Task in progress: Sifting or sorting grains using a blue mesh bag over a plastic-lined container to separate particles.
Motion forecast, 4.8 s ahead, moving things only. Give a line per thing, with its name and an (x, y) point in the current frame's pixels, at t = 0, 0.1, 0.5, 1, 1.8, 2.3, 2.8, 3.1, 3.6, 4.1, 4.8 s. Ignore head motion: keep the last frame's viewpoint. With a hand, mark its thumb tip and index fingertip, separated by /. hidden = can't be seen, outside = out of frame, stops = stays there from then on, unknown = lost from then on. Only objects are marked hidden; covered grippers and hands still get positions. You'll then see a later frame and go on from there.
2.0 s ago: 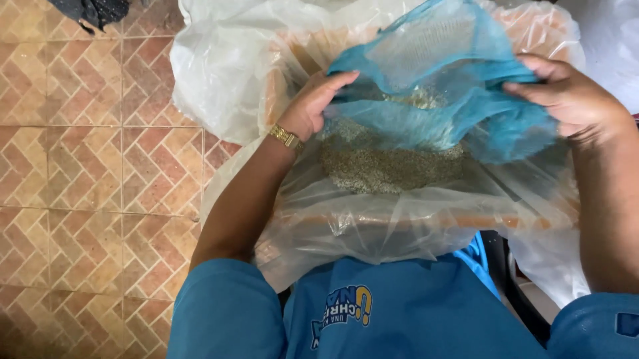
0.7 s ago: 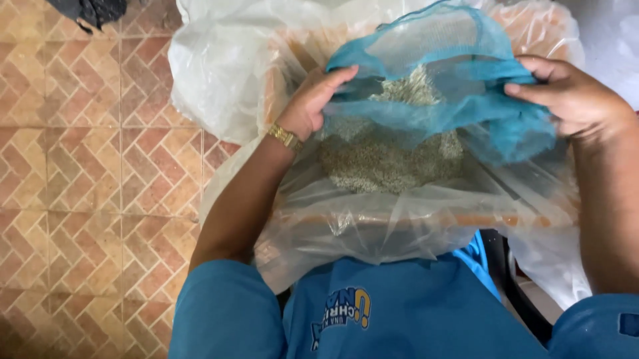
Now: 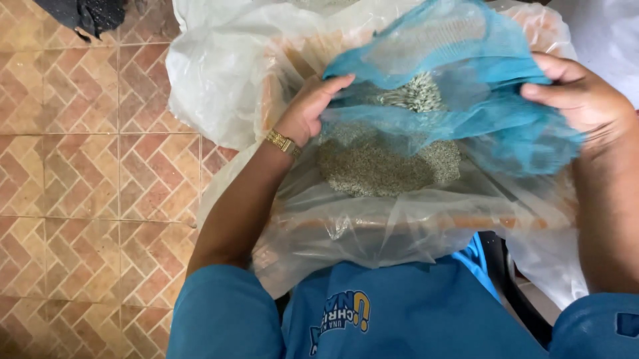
blue mesh bag with grains: (444, 88) (437, 84) (441, 87) (428, 86) (407, 93) (406, 91) (408, 94) (429, 84) (453, 71) (454, 70) (455, 61)
left hand: (359, 78)/(357, 77) (361, 72)/(358, 70) (356, 77)/(355, 72) (355, 74)/(353, 72) (342, 52)/(361, 63) (343, 63)/(343, 84) (346, 64)/(361, 61) (366, 102)/(367, 71) (358, 107)/(358, 105) (349, 114)/(348, 111) (357, 101)/(351, 89)
right hand: (525, 95)/(504, 67) (510, 89)/(496, 72) (524, 88)/(508, 62) (506, 88)/(496, 77) (480, 114)/(469, 98) (475, 120)/(468, 109) (473, 122)/(458, 99) (495, 94)/(495, 92) (532, 59)/(522, 34) (530, 52)/(517, 35) (536, 37)/(530, 15)

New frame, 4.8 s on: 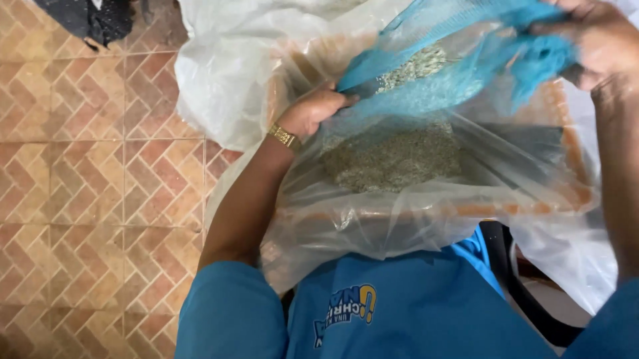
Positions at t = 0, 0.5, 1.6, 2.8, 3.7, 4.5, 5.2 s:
right hand: (530, 32)/(524, 11) (537, 24)/(539, 24) (531, 13)/(542, 8) (526, 36)/(524, 19) (525, 30)/(527, 24) (524, 27)/(527, 25) (525, 21)/(528, 23)

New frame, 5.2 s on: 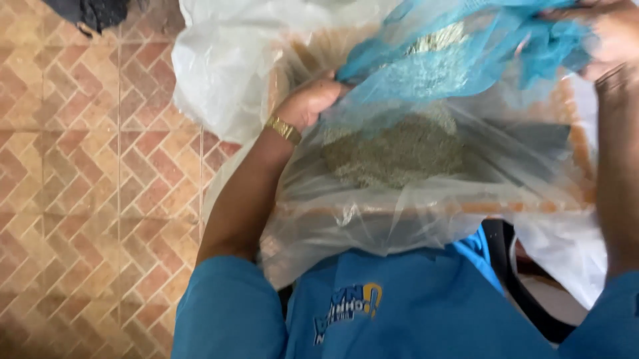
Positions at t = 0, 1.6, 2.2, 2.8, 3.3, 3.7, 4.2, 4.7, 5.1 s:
blue mesh bag with grains: (459, 48) (445, 65) (443, 70) (439, 69) (448, 70) (452, 66) (427, 70) (420, 76) (420, 70)
left hand: (357, 90)/(359, 79) (352, 95)/(354, 84) (358, 91)/(361, 78) (355, 94)/(357, 83) (358, 99)/(357, 92) (359, 93)/(362, 89) (358, 82)/(359, 77) (355, 74)/(364, 66) (354, 76)/(366, 68)

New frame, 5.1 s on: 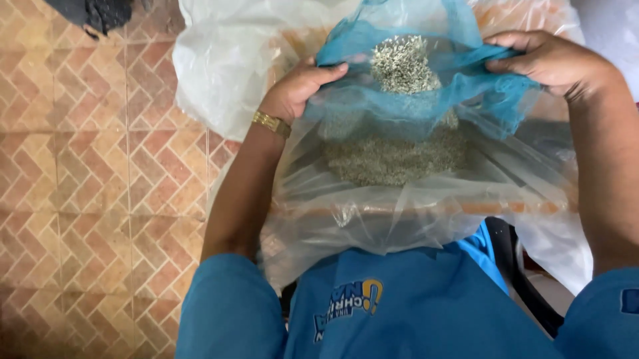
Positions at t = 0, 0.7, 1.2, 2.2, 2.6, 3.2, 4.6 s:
blue mesh bag with grains: (419, 65) (416, 73) (411, 73) (407, 79) (435, 62) (444, 69) (445, 68)
left hand: (350, 74)/(363, 65) (349, 70)/(368, 60) (347, 79)/(367, 64) (347, 79)/(358, 67) (353, 85)/(351, 73) (359, 90)/(365, 78) (361, 92)/(352, 88)
right hand: (487, 76)/(476, 51) (485, 77)/(470, 57) (484, 75)/(469, 55) (476, 83)/(460, 76) (505, 55)/(492, 39) (505, 63)/(489, 54) (516, 59)/(496, 44)

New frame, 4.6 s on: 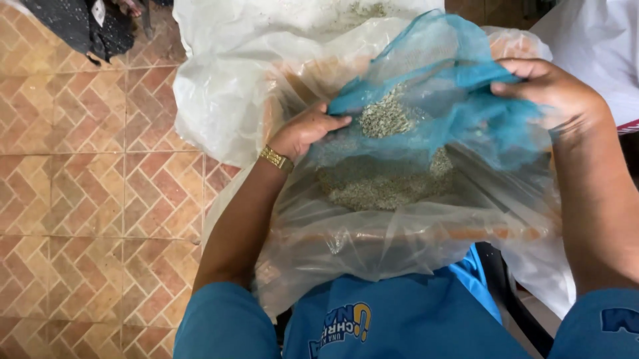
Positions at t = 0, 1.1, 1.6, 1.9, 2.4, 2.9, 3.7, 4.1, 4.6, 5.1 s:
blue mesh bag with grains: (431, 98) (429, 101) (438, 95) (433, 100) (443, 92) (437, 94) (447, 94) (445, 92) (436, 96) (433, 100)
right hand: (496, 91)/(478, 76) (489, 99)/(475, 90) (505, 87)/(491, 72) (493, 97)/(478, 83) (513, 83)/(499, 67) (503, 86)/(488, 72) (519, 82)/(505, 65) (519, 85)/(506, 69) (507, 82)/(494, 65) (502, 92)/(490, 80)

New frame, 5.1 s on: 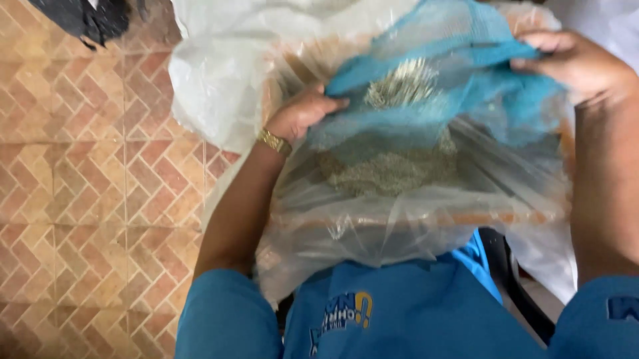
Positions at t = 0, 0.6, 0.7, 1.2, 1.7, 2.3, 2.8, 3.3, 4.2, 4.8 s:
blue mesh bag with grains: (441, 78) (448, 71) (442, 77) (446, 72) (450, 67) (450, 76) (453, 69) (436, 72) (412, 86) (415, 89)
left hand: (351, 101)/(348, 93) (352, 104)/(353, 94) (351, 100)/(338, 100) (351, 104)/(341, 100) (350, 103)/(340, 104) (352, 106)/(340, 97) (351, 103)/(336, 102) (345, 99)/(347, 97) (350, 87)/(368, 94) (350, 98)/(357, 93)
right hand: (514, 67)/(503, 54) (528, 56)/(515, 36) (517, 71)/(503, 62) (519, 69)/(500, 57) (532, 55)/(519, 37) (525, 68)/(510, 56) (533, 62)/(518, 45) (510, 72)/(493, 57) (480, 97)/(463, 92) (483, 94)/(471, 75)

